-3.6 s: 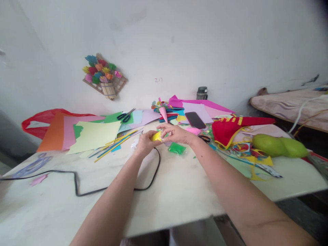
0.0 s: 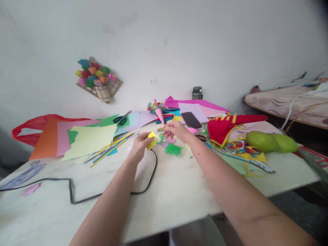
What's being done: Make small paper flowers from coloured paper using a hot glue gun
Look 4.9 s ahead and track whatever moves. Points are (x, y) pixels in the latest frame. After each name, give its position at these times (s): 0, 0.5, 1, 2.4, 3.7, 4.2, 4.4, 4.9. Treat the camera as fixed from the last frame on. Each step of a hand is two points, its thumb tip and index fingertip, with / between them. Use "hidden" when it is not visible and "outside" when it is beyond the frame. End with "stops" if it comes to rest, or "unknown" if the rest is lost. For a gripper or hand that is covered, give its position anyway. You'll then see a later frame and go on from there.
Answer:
yellow clay packet: (152, 139) (170, 138) (180, 139) stops
left hand: (155, 138)/(156, 134) (172, 132)/(168, 130) (177, 127)/(175, 127) (165, 134)/(164, 137) (149, 131)/(150, 134) (148, 134)/(149, 136) (149, 135)/(149, 136) (152, 135)/(153, 137)
right hand: (164, 128)/(163, 130) (175, 119)/(176, 117) (177, 116)/(179, 121) unknown

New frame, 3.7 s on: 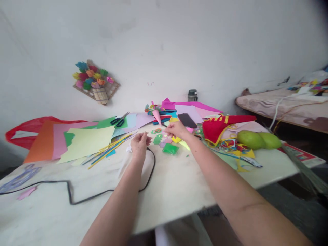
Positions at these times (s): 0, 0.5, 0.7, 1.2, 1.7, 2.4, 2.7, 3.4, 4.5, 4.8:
green paper flower: hidden hidden hidden hidden hidden hidden hidden (160, 131) (143, 133) (141, 132)
left hand: (148, 132)/(148, 134) (146, 135)/(147, 137) (147, 136)/(147, 137) (150, 136)/(151, 138) (160, 138)/(155, 137) (157, 132)/(156, 132) (160, 129)/(157, 130) (159, 129)/(160, 129) (143, 135)/(140, 134) (141, 133)/(137, 133)
right hand: (163, 131)/(167, 132) (163, 132)/(166, 134) (162, 136)/(163, 135) (162, 133)/(163, 134) (164, 128)/(165, 133) (164, 129)/(165, 132) (163, 129)/(163, 129) (162, 129)/(159, 128) (161, 131)/(163, 136) (162, 131)/(163, 135)

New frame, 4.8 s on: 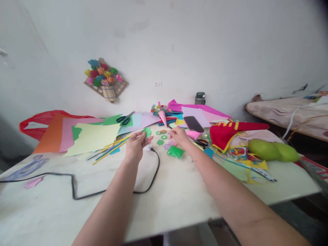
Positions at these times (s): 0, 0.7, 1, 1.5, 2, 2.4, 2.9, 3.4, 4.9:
green paper flower: (147, 132) (135, 130) (132, 129) (133, 130) (134, 131) (133, 131) (122, 130) (128, 134) (137, 138)
white hot glue gun: (147, 147) (147, 147) (147, 147) (147, 147) (147, 147) (147, 147) (132, 144) (146, 137) (149, 132)
left hand: (146, 133)/(143, 133) (136, 130)/(133, 132) (133, 131)/(130, 132) (134, 131)/(132, 131) (135, 131)/(134, 133) (133, 132)/(132, 133) (122, 132)/(121, 132) (129, 135)/(127, 136) (137, 140)/(135, 139)
right hand: (167, 132)/(168, 137) (165, 134)/(168, 140) (168, 135)/(166, 135) (163, 140)/(162, 139) (161, 141)/(160, 141) (160, 135)/(161, 138) (143, 152)/(141, 143) (152, 140)/(153, 138) (150, 138)/(154, 141)

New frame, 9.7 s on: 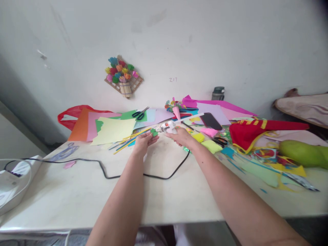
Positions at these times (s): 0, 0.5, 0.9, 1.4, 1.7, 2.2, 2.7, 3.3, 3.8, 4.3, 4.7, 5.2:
green paper flower: (154, 133) (154, 132) (154, 132) (142, 123) (148, 123) (158, 130) (160, 130) (163, 132) stops
white hot glue gun: (169, 126) (170, 126) (169, 126) (171, 129) (155, 138) (158, 147) stops
left hand: (153, 134)/(154, 134) (154, 133)/(154, 134) (154, 134)/(154, 134) (142, 127)/(142, 127) (147, 126)/(146, 126) (158, 132)/(158, 132) (159, 133)/(160, 133) (162, 134)/(160, 135) (164, 134)/(163, 134) stops
right hand: (165, 134)/(170, 137) (166, 134)/(171, 137) (165, 134)/(170, 137) (168, 134)/(170, 134) (160, 142)/(160, 139) (176, 132)/(176, 134) (175, 134)/(175, 137) (166, 129)/(166, 131) (165, 130)/(165, 130) (165, 131)/(164, 130) (165, 132)/(165, 130) (165, 131)/(167, 124)

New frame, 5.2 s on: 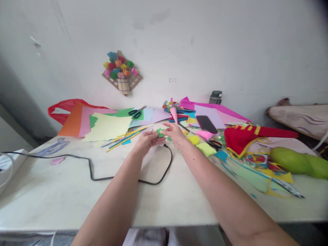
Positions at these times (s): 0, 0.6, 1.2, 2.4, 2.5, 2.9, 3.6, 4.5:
right hand: (161, 131)/(163, 124) (162, 128)/(162, 128) (159, 132)/(164, 134) (160, 131)/(164, 135) (160, 132)/(165, 136) (163, 125)/(163, 132) stops

